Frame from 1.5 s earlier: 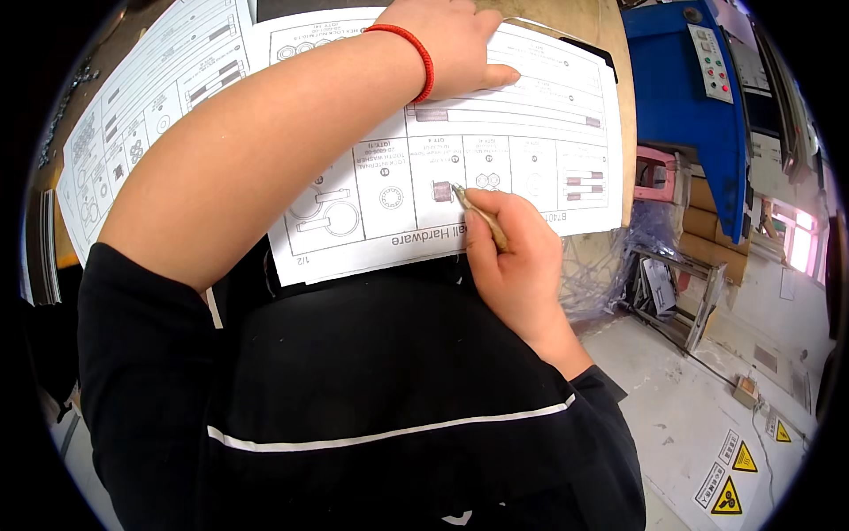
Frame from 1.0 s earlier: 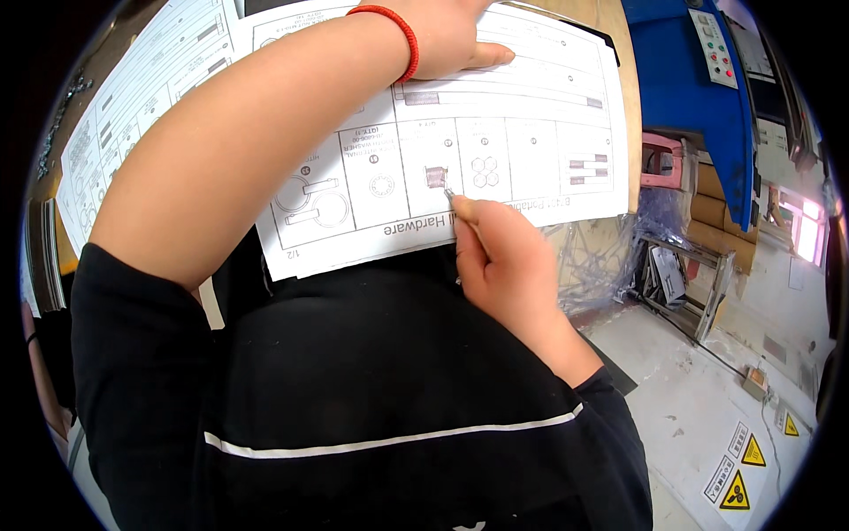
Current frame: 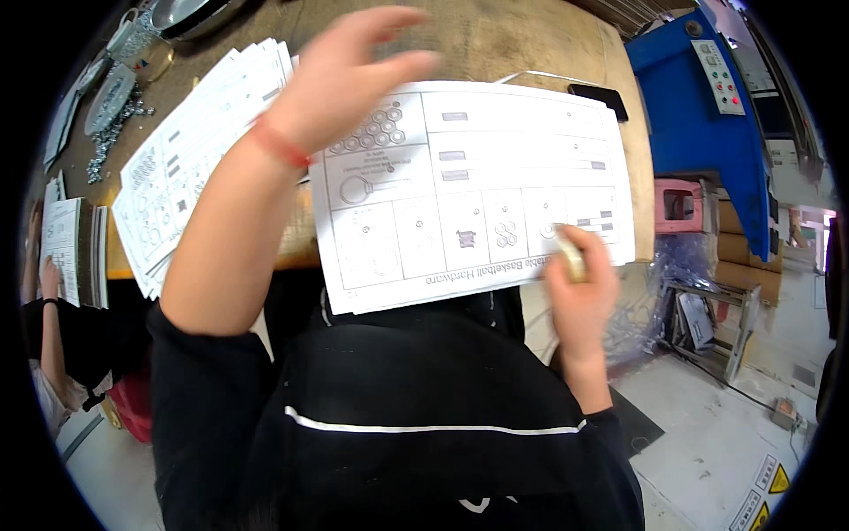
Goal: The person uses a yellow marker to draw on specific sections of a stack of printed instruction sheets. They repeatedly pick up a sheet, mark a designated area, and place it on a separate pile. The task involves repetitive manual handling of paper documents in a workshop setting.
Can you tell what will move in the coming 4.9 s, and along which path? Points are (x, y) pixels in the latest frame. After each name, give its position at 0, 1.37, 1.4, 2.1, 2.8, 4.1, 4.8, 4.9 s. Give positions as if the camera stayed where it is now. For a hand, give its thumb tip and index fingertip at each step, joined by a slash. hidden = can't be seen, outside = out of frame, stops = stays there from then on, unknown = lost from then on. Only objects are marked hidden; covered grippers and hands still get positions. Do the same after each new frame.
yellow marker: (570, 254) (621, 236) (622, 238) (542, 259) (525, 273) (635, 252) (617, 253) (616, 253)
printed instruction sheet: (471, 190) (211, 150) (211, 148) (220, 152) (220, 152) (220, 152) hidden hidden
printed instruction sheet: hidden (463, 185) (463, 185) (463, 185) (463, 185) (484, 194) (231, 136) (219, 146)
left hand: (427, 61)/(414, 22) (143, 205)/(125, 199) (149, 197)/(129, 187) (524, 161)/(538, 108) (529, 182)/(534, 118) (342, 194)/(329, 205) (135, 210)/(135, 205) (131, 221)/(128, 218)
right hand: (558, 260)/(562, 232) (619, 251)/(623, 220) (619, 251)/(622, 219) (527, 260)/(530, 238) (513, 272)/(515, 264) (629, 261)/(635, 238) (611, 265)/(618, 235) (611, 265)/(618, 234)

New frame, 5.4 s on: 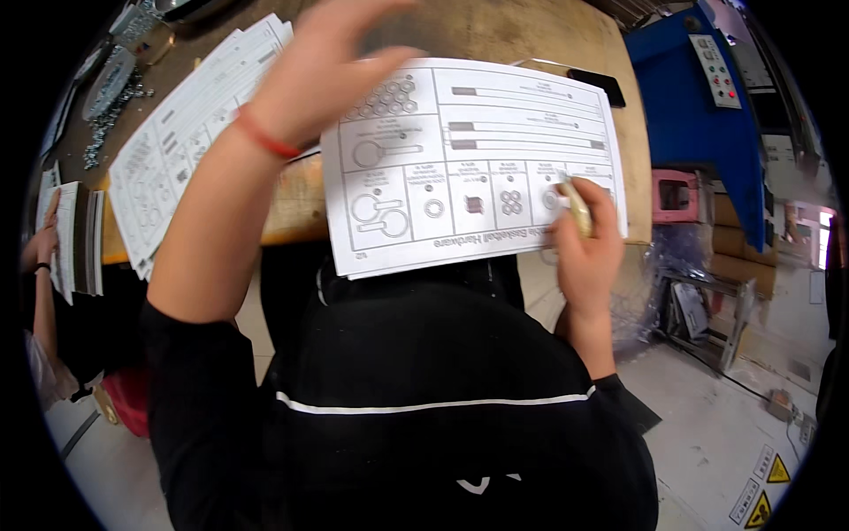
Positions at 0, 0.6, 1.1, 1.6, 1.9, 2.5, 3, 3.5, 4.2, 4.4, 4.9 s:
yellow marker: (576, 206) (497, 223) (496, 230) (471, 224) (585, 228) (608, 211) (606, 208) (512, 228) (508, 237) (498, 228) (472, 215)
printed instruction sheet: (475, 162) (475, 162) (475, 162) (475, 162) (475, 162) (379, 143) (207, 129) (214, 132) stops
right hand: (564, 214)/(571, 184) (487, 220)/(488, 212) (485, 226)/(487, 215) (477, 245)/(475, 235) (577, 230)/(576, 202) (603, 225)/(604, 195) (603, 221)/(602, 191) (500, 228)/(501, 214) (497, 235)/(498, 227) (486, 226)/(487, 215) (480, 239)/(478, 233)

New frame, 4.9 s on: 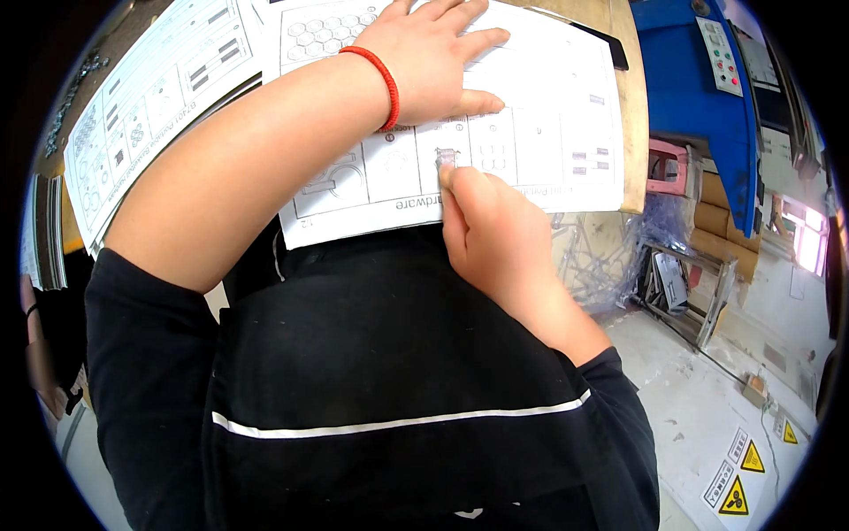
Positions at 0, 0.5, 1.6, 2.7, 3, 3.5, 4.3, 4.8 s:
yellow marker: (442, 167) (612, 189) (611, 175) (493, 170) (486, 170) (482, 176) (547, 178) (609, 177)
printed instruction sheet: (448, 122) (448, 122) (223, 76) (149, 82) stops
printed instruction sheet: hidden hidden (455, 102) (455, 102) (455, 102) (455, 102) (455, 102) (409, 90)
left hand: (494, 106)/(497, 27) (242, 94)/(230, 106) (88, 170)/(94, 167) (480, 72)/(495, 14) (479, 91)/(489, 36) (471, 90)/(482, 35) (388, 39)/outside (230, 115)/(239, 118)
right hand: (451, 195)/(449, 188) (605, 197)/(613, 171) (604, 183)/(608, 149) (479, 173)/(481, 147) (473, 166)/(474, 152) (468, 174)/(467, 156) (533, 189)/(532, 152) (603, 188)/(609, 157)

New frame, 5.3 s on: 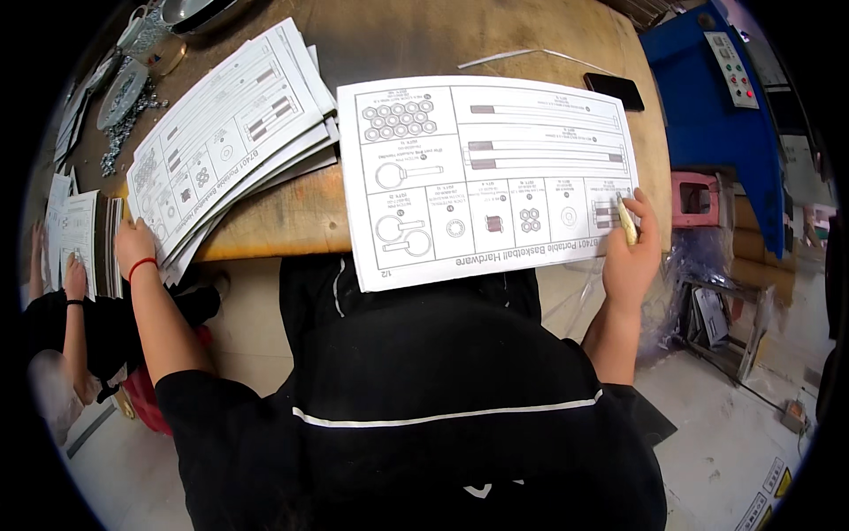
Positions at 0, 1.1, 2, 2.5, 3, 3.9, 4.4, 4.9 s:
yellow marker: (626, 220) (518, 250) (504, 254) (632, 231) (612, 235) (522, 242) (512, 252) (501, 240)
printed instruction sheet: (223, 139) (206, 143) (206, 143) (206, 143) (206, 143) hidden hidden hidden
printed instruction sheet: (494, 179) (494, 179) (494, 179) (490, 180) (340, 130) (225, 145) stops
right hand: (623, 229)/(628, 199) (509, 247)/(510, 240) (499, 255)/(495, 244) (624, 241)/(631, 215) (607, 246)/(612, 221) (510, 245)/(510, 227) (503, 253)/(506, 247) (491, 238)/(491, 228)

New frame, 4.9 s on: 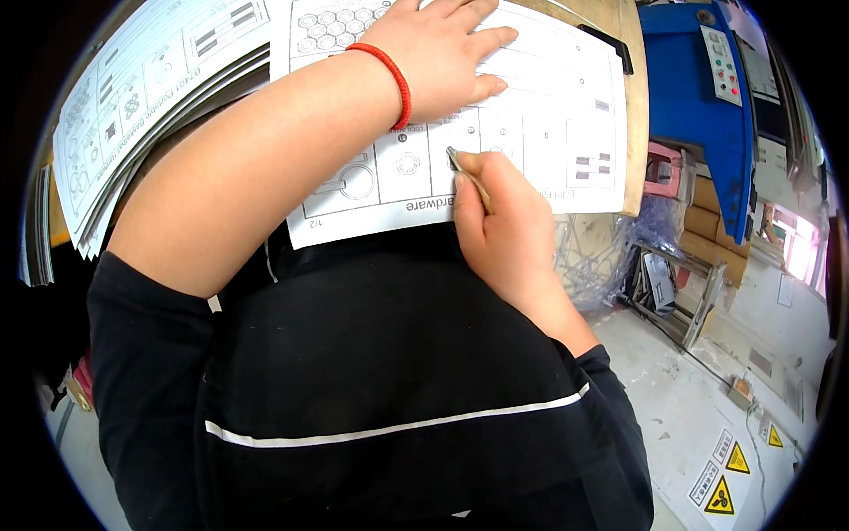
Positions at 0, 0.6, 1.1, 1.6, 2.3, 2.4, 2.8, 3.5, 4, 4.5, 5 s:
yellow marker: (472, 183) (577, 180) (599, 182) (598, 185) (520, 157) (522, 159) (509, 191) (487, 204) (456, 172) (593, 188) (592, 183)
printed instruction sheet: (458, 123) (458, 123) (416, 95) (169, 54) (142, 63) stops
printed instruction sheet: hidden hidden (461, 116) (461, 116) (461, 116) (461, 116) (461, 116) (461, 116) (461, 116) (461, 116) (442, 115)
right hand: (460, 180)/(462, 168) (571, 188)/(575, 158) (594, 196)/(605, 170) (590, 191)/(603, 167) (511, 157)/(514, 134) (512, 157)/(515, 136) (498, 188)/(500, 170) (475, 203)/(479, 192) (456, 188)/(458, 176) (585, 197)/(596, 170) (590, 198)/(601, 171)

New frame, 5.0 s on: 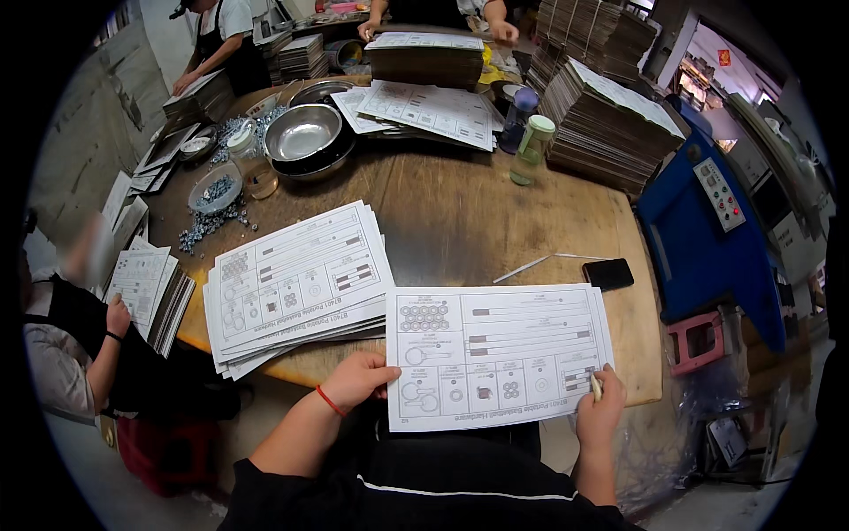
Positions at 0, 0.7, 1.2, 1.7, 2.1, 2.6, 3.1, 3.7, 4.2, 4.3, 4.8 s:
yellow marker: (594, 385) (590, 386) (510, 409) (510, 416) (497, 406) (545, 401) (595, 385) (591, 389) (593, 375) (594, 373) (530, 393)
printed instruction sheet: (491, 358) (288, 275) (315, 300) (315, 300) (315, 300) (315, 300) (315, 300) hidden hidden hidden hidden
printed instruction sheet: hidden (491, 369) (491, 369) (491, 369) (491, 369) (491, 369) (482, 360) (304, 282) (309, 300) stops
stack of printed instruction sheets: (499, 361) (499, 361) (499, 361) (499, 361) (499, 361) (499, 361) (499, 361) (499, 361) (512, 353) stops
left hand: (398, 372)/(400, 380) (231, 282)/(215, 260) (512, 361)/(521, 321) (508, 359)/(518, 319) (509, 362)/(519, 320) (464, 349)/(466, 327) (367, 354)/(367, 356) (251, 300)/(244, 286) (429, 347)/(418, 329) (435, 344)/(414, 318) (503, 341)/(504, 300)
right hand: (594, 396)/(599, 375) (583, 393)/(589, 372) (504, 408)/(505, 400) (502, 415)/(503, 408) (491, 406)/(491, 397) (543, 405)/(542, 387) (593, 393)/(597, 372) (587, 395)/(592, 373) (585, 381)/(592, 362) (586, 378)/(593, 359) (522, 392)/(524, 383)

